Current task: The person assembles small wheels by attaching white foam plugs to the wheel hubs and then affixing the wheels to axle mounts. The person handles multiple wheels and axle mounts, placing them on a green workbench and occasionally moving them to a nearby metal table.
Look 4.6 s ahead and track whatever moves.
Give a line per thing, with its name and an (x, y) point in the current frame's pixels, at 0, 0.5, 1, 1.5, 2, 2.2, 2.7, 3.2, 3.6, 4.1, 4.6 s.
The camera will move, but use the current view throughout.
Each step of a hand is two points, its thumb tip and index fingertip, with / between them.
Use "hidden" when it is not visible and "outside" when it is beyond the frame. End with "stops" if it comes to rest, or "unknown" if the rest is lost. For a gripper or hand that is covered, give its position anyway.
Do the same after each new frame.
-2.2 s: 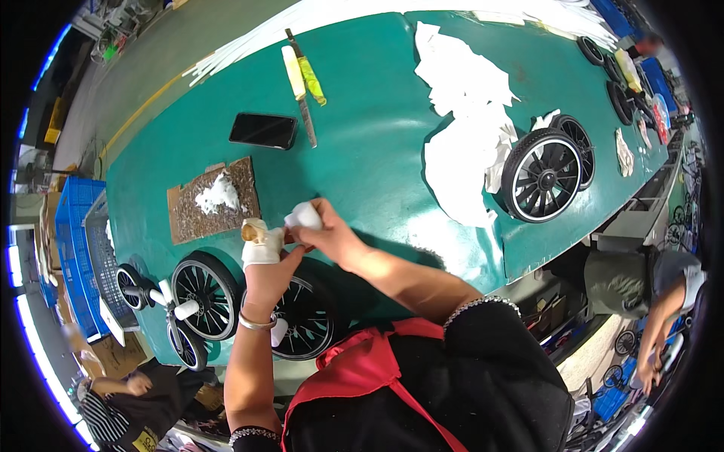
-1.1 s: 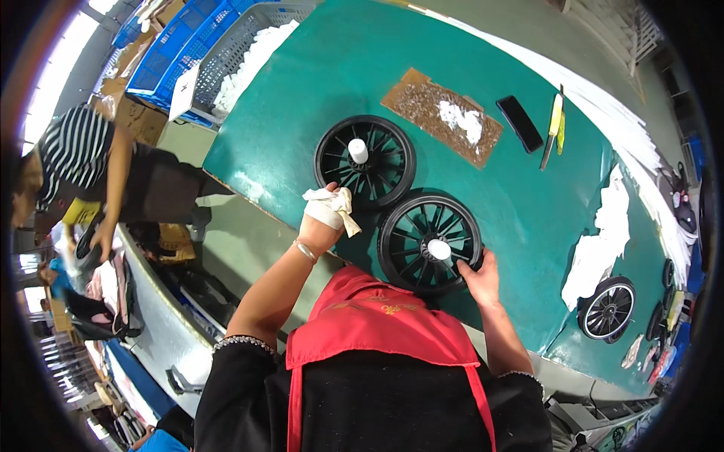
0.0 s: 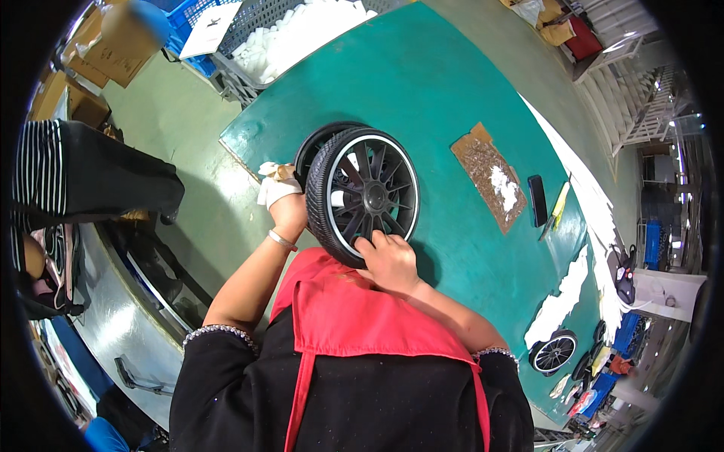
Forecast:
large black spoked wheel: (364, 198) (368, 198) (368, 214) (409, 192) (286, 256) (188, 293) (104, 302) hidden hidden hidden hidden
large black spoked wheel: (317, 153) (336, 174) (335, 173) (355, 159) (182, 261) (154, 282) (121, 309) hidden hidden hidden hidden
left hand: (313, 182)/(300, 172) (327, 176)/(318, 175) (334, 195)/(327, 192) (361, 179)/(354, 177) (247, 289)/(255, 280) (188, 328)/(191, 317) (152, 306)/(160, 300) (308, 282)/(313, 276) (444, 331)/(444, 324) (465, 380)/(468, 378) outside
right hand: (360, 264)/(361, 247) (368, 265)/(368, 243) (376, 270)/(376, 248) (405, 255)/(408, 236) (374, 307)/(372, 294) (369, 295)/(366, 275) (297, 339)/(291, 324) (366, 356)/(370, 347) (403, 389)/(407, 384) (353, 435)/(354, 439) (284, 441)/outside

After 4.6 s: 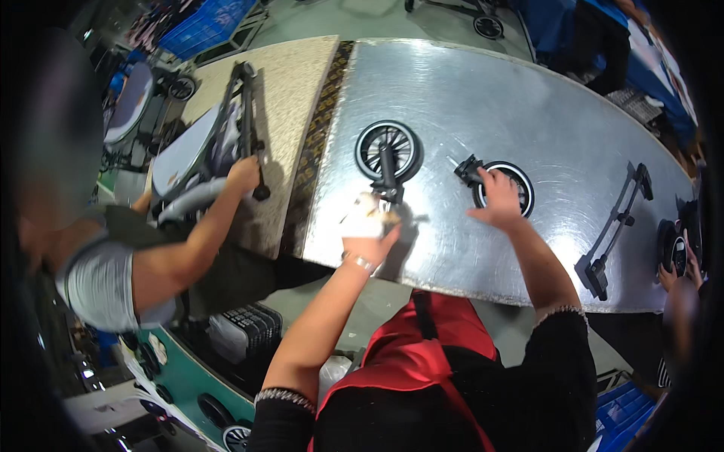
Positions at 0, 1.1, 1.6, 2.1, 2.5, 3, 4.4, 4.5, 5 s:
small caster wheel with fork mount: (387, 156) outside outside outside outside outside outside outside outside
small caster wheel with fork mount: (498, 188) (378, 400) outside outside outside outside outside stops
left hand: (399, 230)/(387, 205) outside/(374, 430) outside outside/(464, 444) outside outside outside outside outside
right hand: (474, 211)/(482, 169) (364, 379)/(354, 371) outside outside outside outside outside stops

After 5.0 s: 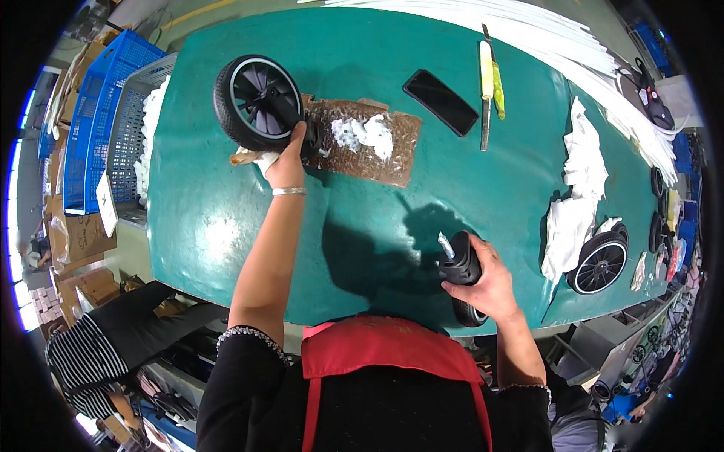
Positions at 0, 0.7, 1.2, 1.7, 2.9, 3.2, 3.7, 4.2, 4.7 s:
small caster wheel with fork mount: (264, 106) (292, 90) (213, 105) (270, 218) (312, 318) (302, 331) (305, 358) (335, 326) (266, 268)
small caster wheel with fork mount: (465, 277) (471, 276) (469, 276) (446, 269) (457, 251) stops
white foam plug: hidden hidden hidden hidden (563, 199) (574, 228) (468, 400) (463, 398) (323, 307)
left hand: (302, 124)/(274, 112) (327, 122)/(299, 110) (248, 119)/(232, 115) (255, 235)/(279, 224) (306, 353)/(340, 315) (302, 354)/(332, 309) (348, 382)/(343, 327) (352, 362)/(371, 308) (280, 286)/(270, 286)
right hand: (450, 283)/(470, 235) (442, 284)/(444, 246) (431, 287)/(435, 249) (416, 297)/(419, 264) (559, 199)/(565, 188) (555, 229)/(571, 208) (447, 366)/(459, 348) (433, 357)/(425, 370) (557, 183)/(564, 169)

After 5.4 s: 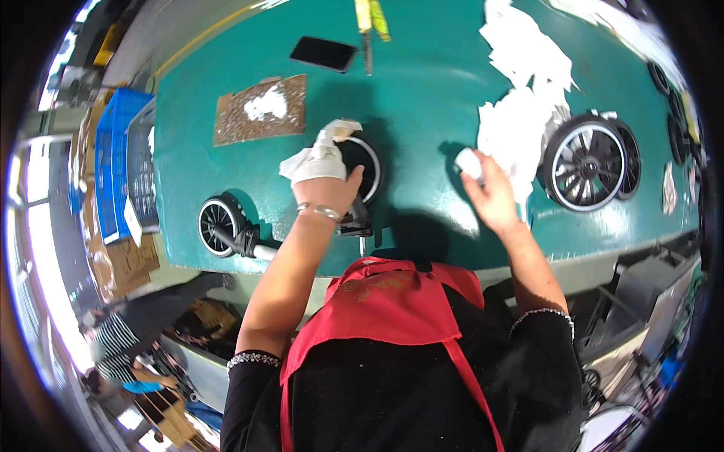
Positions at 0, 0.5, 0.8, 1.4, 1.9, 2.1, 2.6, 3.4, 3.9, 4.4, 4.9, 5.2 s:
small caster wheel with fork mount: (351, 181) (318, 182) (318, 180) (318, 177) (282, 216) (271, 215) stops
large black spoked wheel: (585, 164) (585, 164) (585, 164) (585, 164) (582, 161) (578, 157) (417, 154) (201, 102) (215, 85) (195, 119) (349, 186) (372, 163)
white foam plug: (468, 163) (420, 223) (397, 217) (362, 237) (333, 253) (322, 258) stops
white foam plug: (473, 168) (432, 197) stops
white cloth piece: (511, 141) (511, 141) (511, 141) (511, 141) (511, 141) (511, 141) (455, 134) (460, 148) stops
left hand: (357, 173)/(334, 134) (354, 156)/(344, 129) (354, 157)/(343, 130) (346, 162)/(342, 139) (305, 206)/(306, 183) (303, 209)/(302, 188) (401, 242)/(407, 210) (213, 127)/(192, 119) (223, 117)/(205, 100) (171, 154)/(163, 149) (294, 200)/(314, 195) (335, 209)/(344, 206)
right hand: (469, 175)/(476, 154) (423, 233)/(428, 214) (398, 226)/(404, 209) (372, 209)/(384, 201) (585, 189)/(605, 196) (578, 192)/(575, 194) (449, 200)/(452, 187) (405, 179)/(407, 177) (414, 169)/(414, 165) (432, 193)/(434, 183) (607, 189)/(608, 201) (609, 174)/(605, 182)

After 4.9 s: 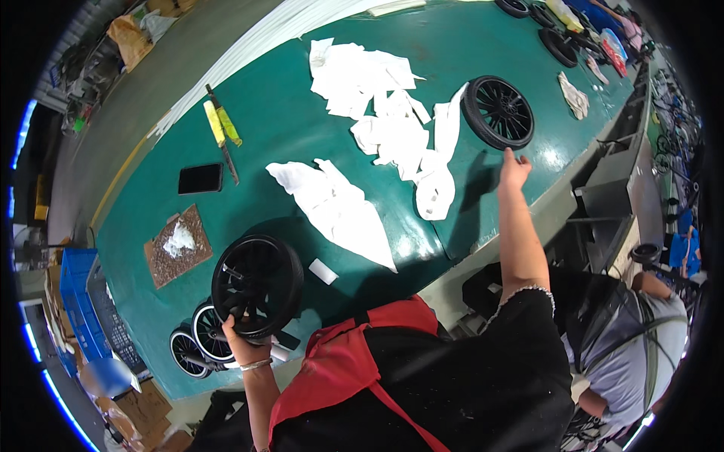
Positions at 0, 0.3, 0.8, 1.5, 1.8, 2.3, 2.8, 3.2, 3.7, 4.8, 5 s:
small caster wheel with fork mount: (218, 333) (218, 333) (218, 333) (217, 330) (214, 328) (185, 325) (181, 330) stops
large black spoked wheel: (257, 287) (269, 258) (270, 244) stops
large black spoked wheel: (499, 113) (498, 111) (474, 96) (165, 196) (165, 198) (186, 200) (247, 353) (262, 337) (263, 331) stops
white foam plug: (324, 271) (324, 271) (324, 271) hidden hidden hidden hidden (332, 242) (261, 230) (254, 239) (254, 239)
white cloth piece: (337, 210) (337, 210) (337, 210) (337, 210) (337, 210) (337, 210) (337, 210) (337, 210) (337, 210) (319, 214) (344, 205)
left hand: (226, 315)/(240, 304) (265, 307)/(272, 300) (297, 352)/(294, 343) (266, 345)/(258, 333) (262, 348)/(255, 335) (219, 343)/(205, 329) (229, 348)/(224, 339) (248, 354)/(248, 355) (282, 385)/(277, 384) (275, 370)/(268, 364) (269, 362)/(267, 361)
right hand: (502, 145)/(512, 153) (503, 128)/(504, 136) (493, 107)/(489, 103) (187, 212)/(178, 205) (186, 216)/(175, 208) (205, 251)/(197, 228) (284, 331)/(286, 315) (345, 242)/(330, 230) (269, 235)/(263, 220) (365, 236)/(357, 214) (396, 224)/(389, 210)

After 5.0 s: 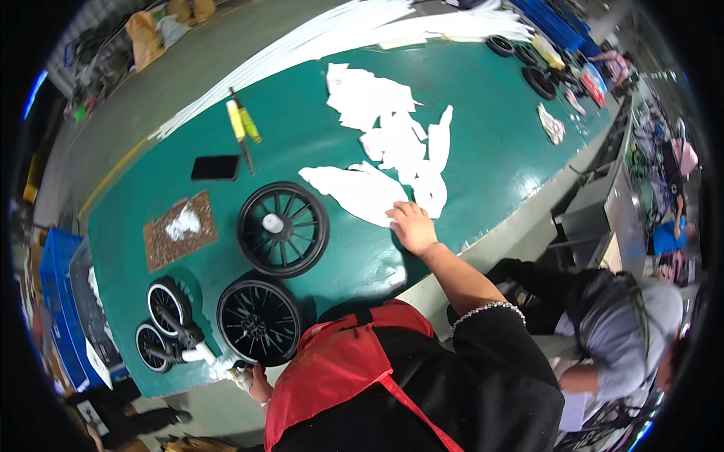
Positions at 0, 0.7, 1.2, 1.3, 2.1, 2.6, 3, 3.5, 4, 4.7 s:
large black spoked wheel: (283, 229) (283, 229) (283, 229) (283, 229) (283, 229) (283, 229) (297, 205) (275, 280) (265, 310) (118, 242)
large black spoked wheel: (259, 321) (259, 321) (259, 321) (259, 321) (259, 321) (259, 321) (265, 310) (258, 303) (223, 297) hidden
white foam plug: (273, 223) (273, 223) (273, 223) (273, 223) (273, 223) (273, 223) (288, 196) (237, 325) hidden hidden
white foam plug: hidden hidden (349, 125) (327, 147) (283, 240) (262, 292) (266, 304) (259, 282) (256, 272) (95, 241)
white cloth piece: (360, 192) (411, 205) stops
left hand: (255, 362)/(253, 361) (271, 371)/(261, 369) (311, 401)/(286, 402) (314, 394)/(295, 394) (326, 409)/(316, 408) (283, 371)/(271, 370) (272, 333)/(242, 341) (268, 323)/(274, 319) (255, 314)/(260, 312) (117, 271)/(121, 263)
right hand: (395, 226)/(391, 212) (375, 121)/(382, 109) (348, 133)/(343, 117) (325, 162)/(319, 143) (264, 299)/(258, 297) (320, 194)/(323, 172) (332, 185)/(334, 182) (323, 310)/(317, 282) (284, 366)/(263, 347) (251, 331)/(245, 324)

